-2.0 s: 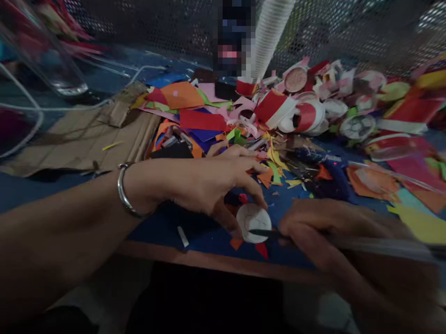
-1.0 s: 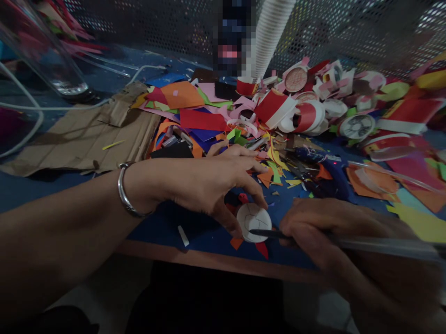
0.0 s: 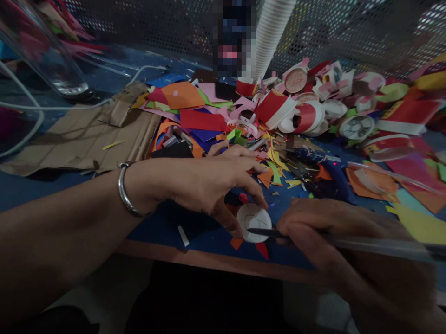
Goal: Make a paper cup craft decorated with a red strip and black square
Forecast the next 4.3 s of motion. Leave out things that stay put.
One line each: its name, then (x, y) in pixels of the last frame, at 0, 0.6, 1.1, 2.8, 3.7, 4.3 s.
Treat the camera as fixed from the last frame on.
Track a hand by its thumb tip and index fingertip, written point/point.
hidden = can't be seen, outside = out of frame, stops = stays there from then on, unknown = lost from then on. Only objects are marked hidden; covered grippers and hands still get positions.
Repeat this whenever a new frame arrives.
clear pen with black tip: (352, 242) (342, 239) (333, 239) hidden (344, 218) (342, 223)
right hand: (293, 224)/(286, 238) (285, 219)/(277, 227) (274, 219)/(271, 234) unknown

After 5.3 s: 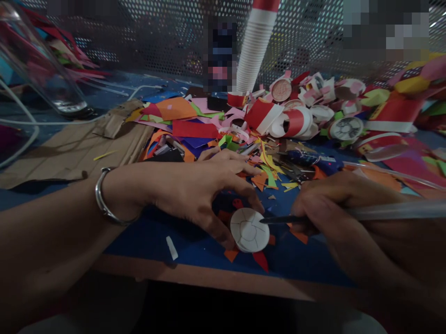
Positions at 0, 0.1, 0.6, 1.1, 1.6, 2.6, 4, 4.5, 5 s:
clear pen with black tip: (366, 213) (367, 213) (365, 216) (352, 220) (339, 211) (343, 217) (337, 230) (326, 215) (341, 231)
left hand: (230, 253)/(263, 213) (229, 252)/(264, 213) (230, 248)/(260, 215) (230, 248)/(256, 217) (231, 243)/(256, 216) (231, 250)/(255, 219) (232, 247)/(249, 221) (231, 250)/(251, 220) (229, 245)/(252, 218)
right hand: (301, 199)/(301, 224) (303, 200)/(301, 225) (303, 204)/(306, 228) (292, 205)/(282, 223) (284, 198)/(278, 218) (289, 208)/(285, 227) (278, 213)/(274, 219) (272, 210)/(273, 238) (275, 211)/(268, 222)

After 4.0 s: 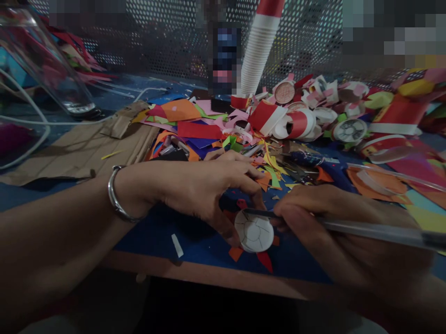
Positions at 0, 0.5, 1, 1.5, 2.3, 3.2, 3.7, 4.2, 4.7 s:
clear pen with black tip: (343, 227) (332, 213) (347, 228) (348, 264) (297, 194) (349, 288) (341, 213) (335, 215) (335, 219)
left hand: (236, 246)/(253, 220) (235, 248)/(256, 219) (233, 244)/(256, 218) (233, 249)/(261, 216) (239, 247)/(262, 216) (233, 246)/(261, 217) (235, 246)/(256, 219) stops
right hand: (284, 211)/(279, 217) (278, 208)/(279, 235) (281, 209)/(274, 220) (289, 225)/(294, 255) (260, 192)/(265, 223) (285, 233)/(298, 267) (287, 200)/(271, 217) (286, 203)/(274, 223) (280, 203)/(274, 224)

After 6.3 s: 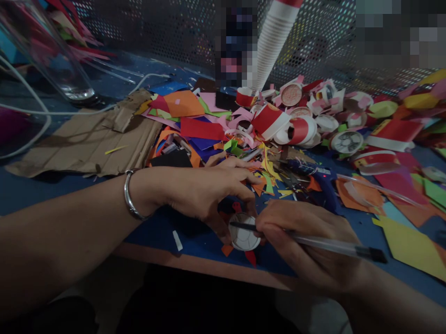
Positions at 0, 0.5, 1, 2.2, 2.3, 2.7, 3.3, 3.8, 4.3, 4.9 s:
clear pen with black tip: (305, 240) (309, 241) (313, 240) (310, 240) (308, 241) (313, 239) stops
right hand: (266, 225)/(261, 240) (269, 224)/(265, 241) (271, 221)/(265, 238) (271, 222)/(267, 239) (271, 226)/(266, 241) (274, 221)/(270, 240) (273, 217)/(266, 234) (276, 217)/(266, 232) (274, 218)/(269, 235) (277, 217)/(270, 234)

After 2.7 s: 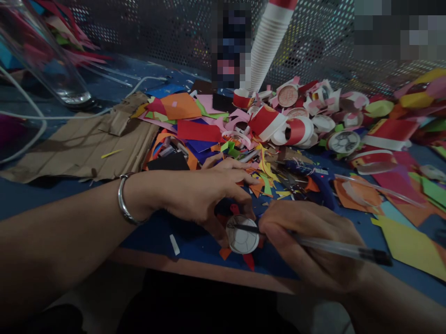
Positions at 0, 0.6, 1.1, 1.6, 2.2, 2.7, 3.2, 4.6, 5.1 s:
right hand: (270, 224)/(267, 244) (270, 221)/(262, 238) (272, 220)/(263, 235) (271, 222)/(266, 239) (273, 220)/(266, 238) (269, 223)/(263, 240) (269, 223)/(262, 243) (280, 219)/(268, 230) (279, 218)/(263, 229)

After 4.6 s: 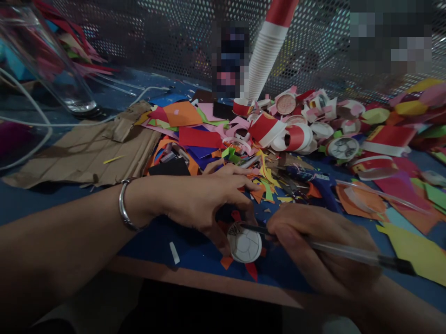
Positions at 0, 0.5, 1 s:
clear pen with black tip: (322, 247) (319, 248) (325, 256)
right hand: (284, 225)/(271, 237) (283, 225)/(266, 236) (289, 234)/(278, 253)

